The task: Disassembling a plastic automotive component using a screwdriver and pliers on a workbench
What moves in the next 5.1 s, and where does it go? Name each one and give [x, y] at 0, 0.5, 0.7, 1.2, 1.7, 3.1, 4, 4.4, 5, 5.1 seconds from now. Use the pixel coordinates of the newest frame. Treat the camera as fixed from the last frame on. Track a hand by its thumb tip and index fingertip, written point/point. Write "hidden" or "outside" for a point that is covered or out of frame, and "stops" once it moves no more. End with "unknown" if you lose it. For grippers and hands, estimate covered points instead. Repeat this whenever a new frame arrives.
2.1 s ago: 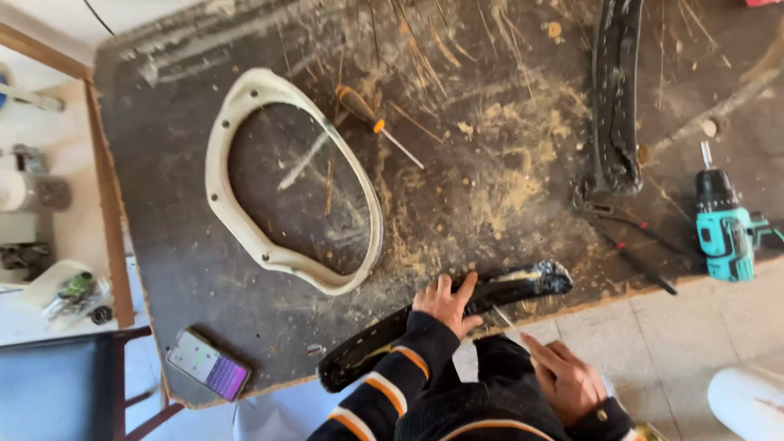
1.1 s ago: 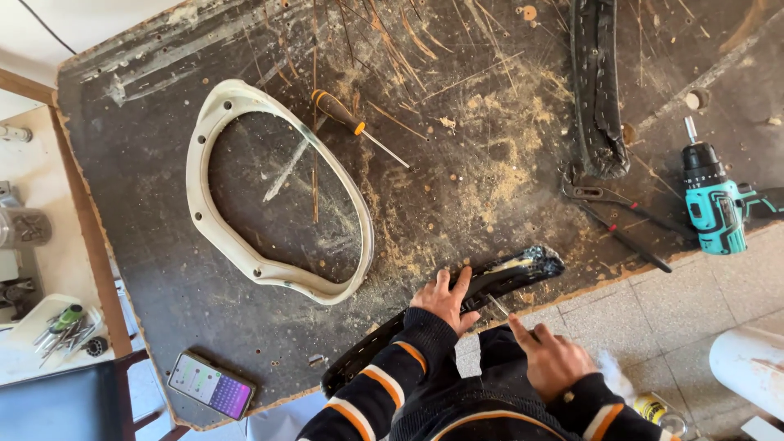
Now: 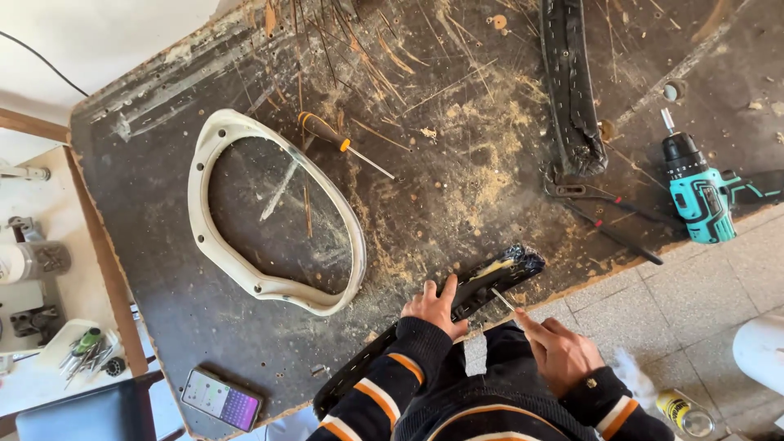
curved black stapled trim piece: [429, 318] [428, 318] [426, 317] [438, 337] [428, 322] [434, 325] [410, 328] [411, 323] [410, 324] [409, 330]
dark-handled flat screwdriver: [514, 310] [514, 305] [512, 305] [523, 307] [532, 311] [528, 320] [534, 311] [529, 303] stops
left hand: [468, 322]/[451, 276] [467, 324]/[453, 278] [465, 324]/[453, 277] [475, 333]/[477, 305] [468, 329]/[457, 280] [474, 334]/[467, 286] [458, 327]/[443, 279] [458, 328]/[443, 279] [462, 333]/[448, 281] [463, 343]/[457, 302]
right hand: [530, 336]/[516, 309] [538, 322]/[515, 305] [534, 323]/[515, 314] [540, 331]/[529, 310] [552, 336]/[536, 310] [552, 351]/[532, 315] [552, 335]/[536, 304] [546, 327]/[531, 300] [558, 330]/[535, 298] [558, 331]/[537, 303]

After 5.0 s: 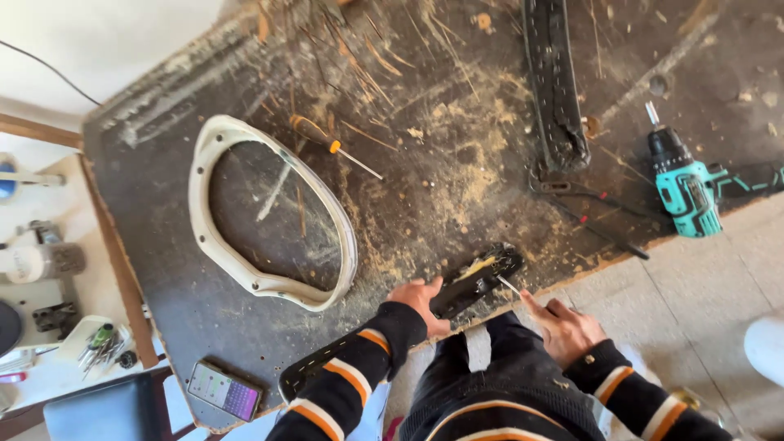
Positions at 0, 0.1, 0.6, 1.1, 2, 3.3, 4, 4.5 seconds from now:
curved black stapled trim piece: [399, 318] [397, 324] [389, 332] [390, 323] [392, 319] [390, 323] [381, 316] [385, 312]
dark-handled flat screwdriver: [521, 294] [521, 294] [534, 306] [524, 304] [526, 301] [526, 311] [518, 298] [519, 289]
left hand: [448, 326]/[437, 276] [448, 335]/[444, 296] [443, 333]/[429, 282] [441, 331]/[429, 282] [439, 327]/[431, 285] [482, 293]/[469, 244] [486, 294]/[472, 243] [487, 295]/[476, 245]
right hand: [546, 322]/[523, 291] [546, 323]/[524, 296] [556, 332]/[540, 303] [545, 329]/[527, 301] [561, 322]/[530, 296] [541, 332]/[529, 304] [533, 317]/[519, 292] [547, 310]/[517, 287]

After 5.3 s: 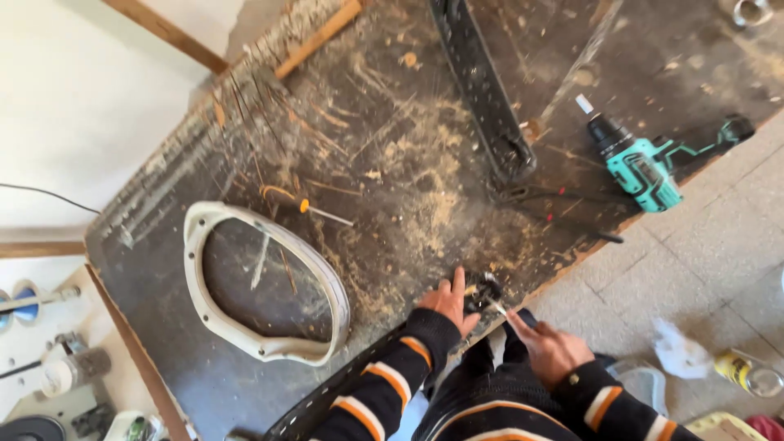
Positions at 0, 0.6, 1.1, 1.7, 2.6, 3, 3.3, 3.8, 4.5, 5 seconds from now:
dark-handled flat screwdriver: [508, 317] [515, 314] [506, 319] [517, 320] [521, 311] [522, 321] [523, 317] [518, 321] [501, 314] [503, 296]
right hand: [530, 345]/[511, 311] [537, 331]/[512, 307] [524, 339]/[509, 319] [530, 347]/[521, 320] [544, 332]/[521, 309] [541, 341]/[524, 320] [542, 336]/[525, 313] [529, 338]/[517, 316] [506, 338]/[502, 313] [502, 304]/[506, 296]

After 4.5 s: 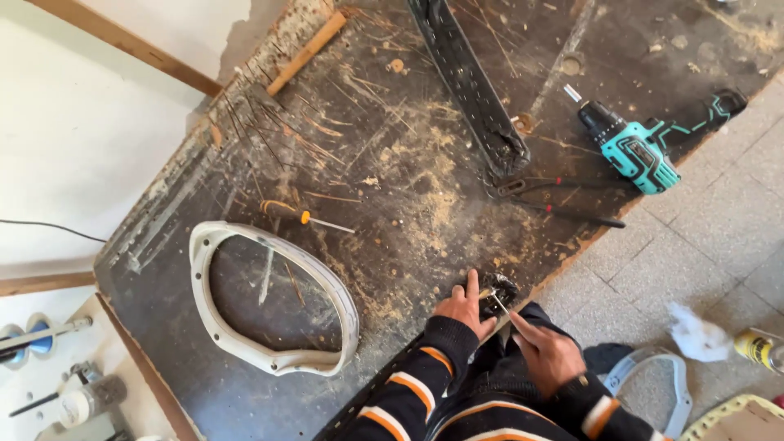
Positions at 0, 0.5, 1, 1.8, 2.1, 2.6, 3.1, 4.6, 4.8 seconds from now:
dark-handled flat screwdriver: [510, 314] [510, 295] [531, 318] [524, 318] [523, 319] [511, 318] [507, 291] [530, 306] [530, 298]
right hand: [517, 337]/[510, 312] [510, 303]/[513, 295] [538, 333]/[530, 314] [532, 337]/[526, 318] [529, 330]/[521, 312] [512, 327]/[509, 311] [511, 302]/[517, 298] [545, 317]/[534, 311] [542, 310]/[545, 316]

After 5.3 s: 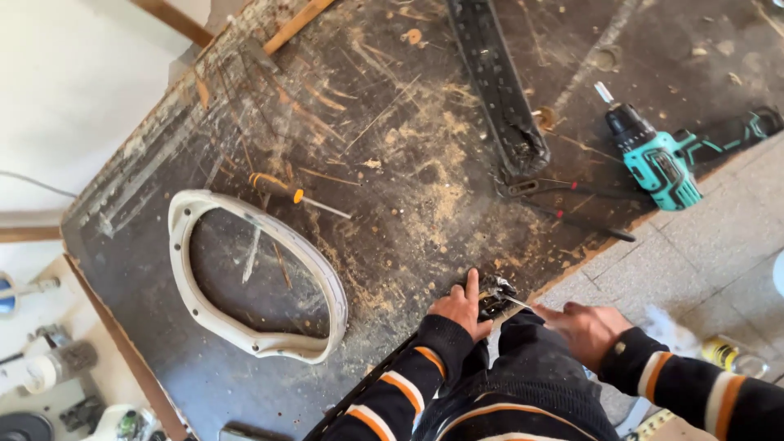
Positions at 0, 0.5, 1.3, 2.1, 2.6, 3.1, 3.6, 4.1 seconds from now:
curved black stapled trim piece: [398, 355] [391, 357] [390, 359] [398, 356] [395, 355] [398, 356] [390, 358] [412, 347]
dark-handled flat screwdriver: [530, 309] [515, 308] [532, 316] [532, 316] [534, 319] [533, 321] [515, 323] [521, 303]
left hand: [493, 323]/[471, 270] [485, 323]/[465, 269] [492, 323]/[469, 267] [495, 324]/[474, 270] [495, 323]/[473, 270] [499, 324]/[476, 269] [488, 323]/[469, 267] [447, 354]/[418, 285]
right hand: [547, 330]/[531, 306] [523, 331]/[518, 307] [546, 337]/[531, 312] [548, 324]/[532, 314] [550, 335]/[536, 316] [555, 345]/[533, 315] [517, 334]/[511, 311] [522, 312]/[514, 287]

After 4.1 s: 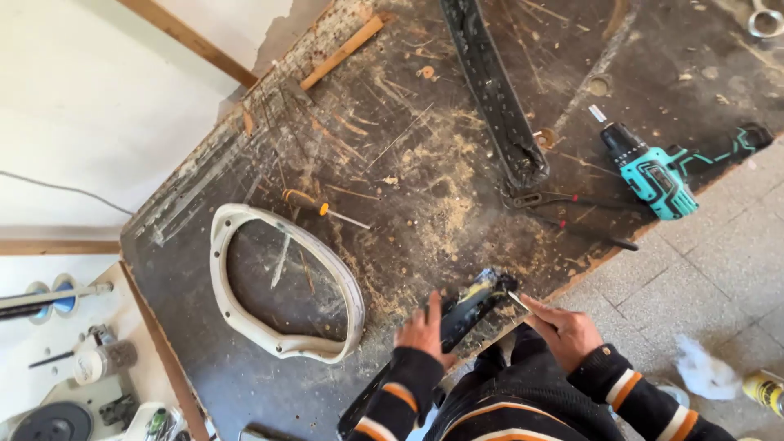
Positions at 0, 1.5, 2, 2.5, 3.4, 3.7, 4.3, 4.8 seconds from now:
curved black stapled trim piece: [425, 349] [501, 308] [495, 311] [492, 311] [495, 308] stops
dark-handled flat screwdriver: [530, 310] [564, 330] [561, 318] [552, 323] [546, 324] [547, 322] [548, 316] [547, 326]
left hand: [459, 357]/[432, 290] [517, 331]/[497, 283] [515, 329]/[496, 280] [512, 330]/[493, 278] [518, 326]/[494, 278] stops
right hand: [532, 319]/[524, 295] [575, 343]/[563, 322] [582, 335]/[561, 312] [560, 342]/[552, 319] [562, 350]/[546, 324] [563, 343]/[547, 319] [570, 331]/[548, 316] [573, 350]/[548, 322]

